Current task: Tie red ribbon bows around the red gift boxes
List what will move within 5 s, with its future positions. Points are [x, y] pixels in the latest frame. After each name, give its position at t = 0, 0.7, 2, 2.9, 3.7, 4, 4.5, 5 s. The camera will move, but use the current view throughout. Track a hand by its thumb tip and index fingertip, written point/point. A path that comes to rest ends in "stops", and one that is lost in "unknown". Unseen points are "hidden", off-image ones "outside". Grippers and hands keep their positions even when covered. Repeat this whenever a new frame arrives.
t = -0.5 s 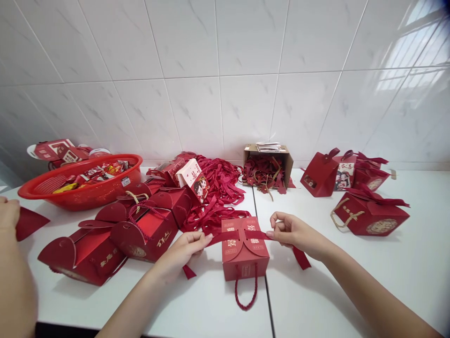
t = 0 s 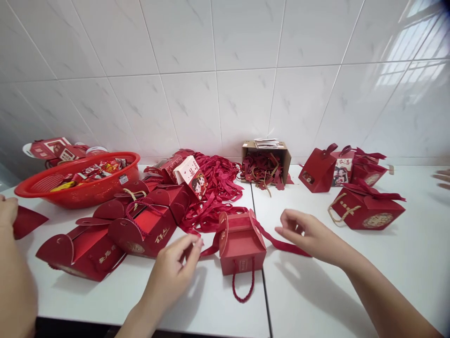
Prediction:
red satin ribbon: [262, 231] [261, 219] [269, 194] [265, 199] [223, 190] [241, 189] [243, 224] [237, 226]
left hand: [203, 243]/[204, 250] [196, 231]/[200, 226] [180, 153]/[187, 150] [222, 151]/[225, 159] [209, 177]/[213, 164] [201, 197]/[199, 175] [179, 242]/[189, 237] [229, 234]/[219, 227]
right hand: [275, 229]/[284, 236] [279, 226]/[282, 226] [277, 156]/[270, 159] [268, 144]/[264, 148] [249, 189]/[225, 193] [276, 182]/[274, 189] [314, 229]/[316, 232] [255, 226]/[247, 212]

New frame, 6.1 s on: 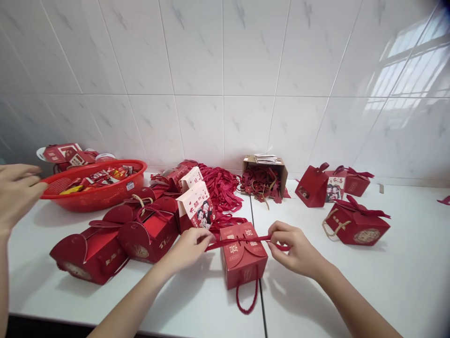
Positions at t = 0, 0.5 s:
red gift box with red rope handle: [243, 255] [248, 264]
left hand: [217, 238]/[212, 251] [236, 242]/[242, 256]
right hand: [268, 244]/[274, 254] [253, 240]/[254, 251]

